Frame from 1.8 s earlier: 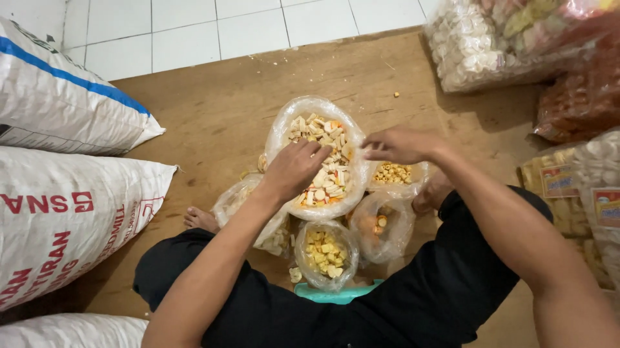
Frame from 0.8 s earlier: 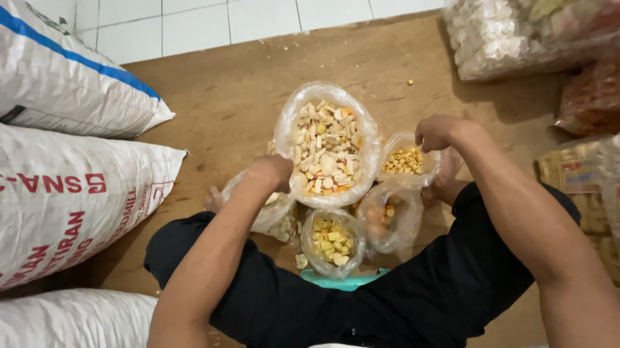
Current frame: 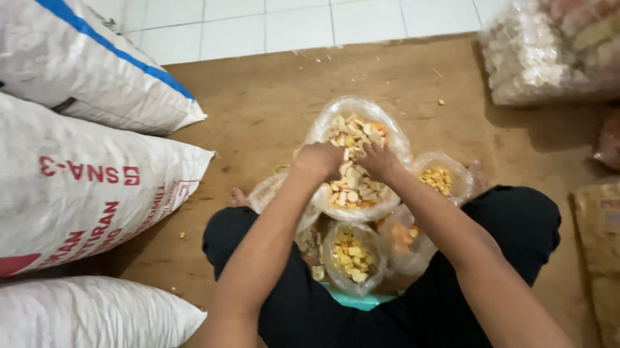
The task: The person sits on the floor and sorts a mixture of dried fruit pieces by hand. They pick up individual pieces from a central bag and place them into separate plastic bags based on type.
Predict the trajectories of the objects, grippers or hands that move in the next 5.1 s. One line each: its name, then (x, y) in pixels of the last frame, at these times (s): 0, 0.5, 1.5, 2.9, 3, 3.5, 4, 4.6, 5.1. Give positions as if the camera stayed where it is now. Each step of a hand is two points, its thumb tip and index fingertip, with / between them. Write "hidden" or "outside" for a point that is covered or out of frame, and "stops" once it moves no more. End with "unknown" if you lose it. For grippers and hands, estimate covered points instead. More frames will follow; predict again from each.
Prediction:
round white chip: hidden hidden hidden hidden hidden hidden hidden (399, 130) (393, 141)
left hand: (339, 177)/(338, 159) (337, 181)/(337, 164) (331, 192)/(329, 169) (339, 185)/(340, 172) (339, 186)/(339, 172) (336, 182)/(338, 174) (338, 183)/(340, 171) (354, 151)/(362, 124) (385, 161)/(391, 134)
right hand: (371, 178)/(358, 162) (370, 165)/(366, 162) (382, 190)/(376, 187) (357, 186)/(360, 187) (358, 197)/(358, 197) (349, 205)/(358, 182) (354, 196)/(357, 184) (392, 145)/(386, 136) (379, 143)/(393, 158)

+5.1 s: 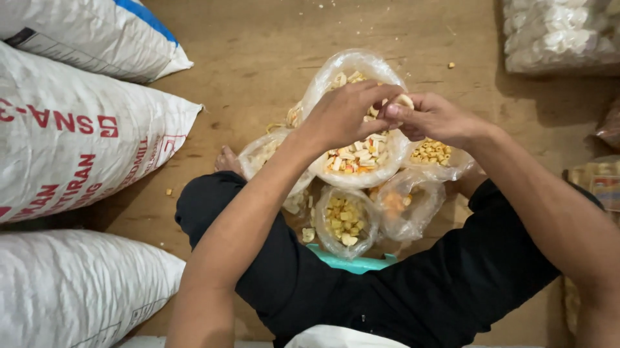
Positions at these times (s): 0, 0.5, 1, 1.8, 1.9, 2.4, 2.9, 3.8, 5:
round white chip: (404, 102) (387, 98) (408, 99) (363, 110) (358, 111) (336, 116) (291, 162) hidden hidden
left hand: (391, 125)/(402, 94) (366, 121)/(369, 104) (293, 166)/(288, 150) (375, 128)/(382, 107) (378, 128)/(387, 107) (335, 130)/(337, 108) (281, 167)/(270, 157) (329, 152)/(322, 136) (339, 125)/(333, 100)
right hand: (387, 104)/(402, 122) (376, 93)/(387, 116) (399, 87)/(388, 112) (372, 120)/(385, 136) (375, 118)/(387, 135) (391, 132)/(377, 127) (431, 124)/(415, 125) (369, 158)/(357, 148) (355, 100)/(350, 86)

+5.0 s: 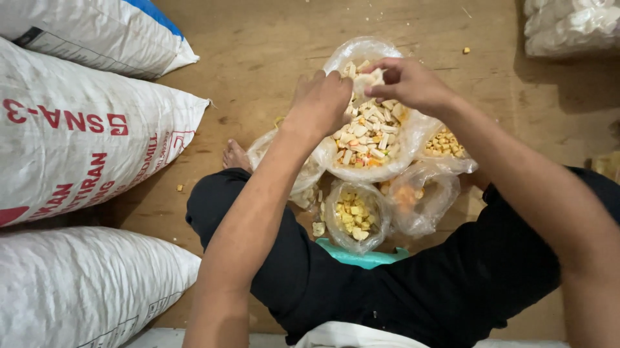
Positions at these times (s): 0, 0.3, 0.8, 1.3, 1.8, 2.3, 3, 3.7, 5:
large round white chip: (368, 81) (391, 79) (394, 77) (409, 70) (411, 83) hidden hidden hidden hidden
narrow white snack piece: hidden hidden hidden (405, 86) (405, 99) (406, 99) (407, 100) hidden hidden
left hand: (350, 118)/(343, 92) (382, 104)/(373, 88) (385, 103)/(389, 73) (355, 121)/(367, 92) (314, 140)/(315, 114) (381, 114)/(391, 100) (300, 153)/(320, 104) (382, 116)/(405, 103) (391, 129)/(417, 99)
right hand: (367, 91)/(361, 76) (394, 84)/(393, 64) (397, 79)/(397, 63) (406, 78)/(411, 58) (408, 91)/(409, 69) (391, 106)/(387, 87) (405, 109)/(396, 91) (397, 114)/(391, 103) (396, 120)/(394, 84)

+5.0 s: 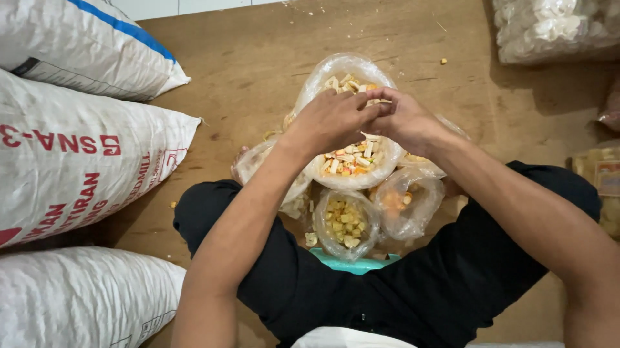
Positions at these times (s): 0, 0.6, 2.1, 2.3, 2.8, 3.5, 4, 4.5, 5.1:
pale snack stick: hidden hidden hidden hidden (360, 112) (348, 85) (355, 88) (344, 100) (321, 86)
round cream chip: hidden hidden hidden hidden hidden (355, 100) (357, 103) (348, 111) (349, 98)
ridged rectangular white snack piece: hidden hidden hidden hidden hidden hidden hidden (368, 103) (377, 113)
left hand: (361, 137)/(381, 109) (287, 168)/(283, 152) (328, 140)/(332, 104) (352, 114)/(355, 87) (348, 126)/(360, 106) (339, 96)/(343, 82) (347, 99)/(352, 83) (341, 110)/(344, 94) (352, 86)/(343, 68)
right hand: (365, 128)/(361, 96) (370, 159)/(364, 146) (340, 125)/(339, 108) (356, 113)/(355, 97) (356, 137)/(353, 113) (366, 81)/(359, 78) (366, 71)/(357, 78) (362, 83)/(357, 88) (355, 100)/(359, 83)

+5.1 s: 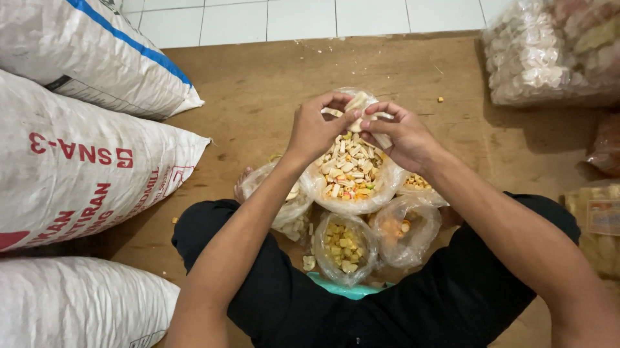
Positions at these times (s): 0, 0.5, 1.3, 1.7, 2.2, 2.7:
round cream chip: (356, 124) (367, 124) (330, 142) (290, 184) hidden hidden
ridged rectangular white snack piece: (382, 138) (396, 139) (387, 146) (385, 141) (356, 135) (365, 125)
left hand: (360, 113)/(353, 98) (287, 180)/(281, 165) (331, 156)/(327, 135) (289, 192)/(282, 164) (358, 150)/(344, 139) (361, 128)/(355, 124)
right hand: (362, 126)/(366, 111) (377, 127)/(382, 114) (364, 138)/(365, 124) (375, 153)/(372, 138) (355, 139)/(348, 129) (362, 135)/(360, 111)

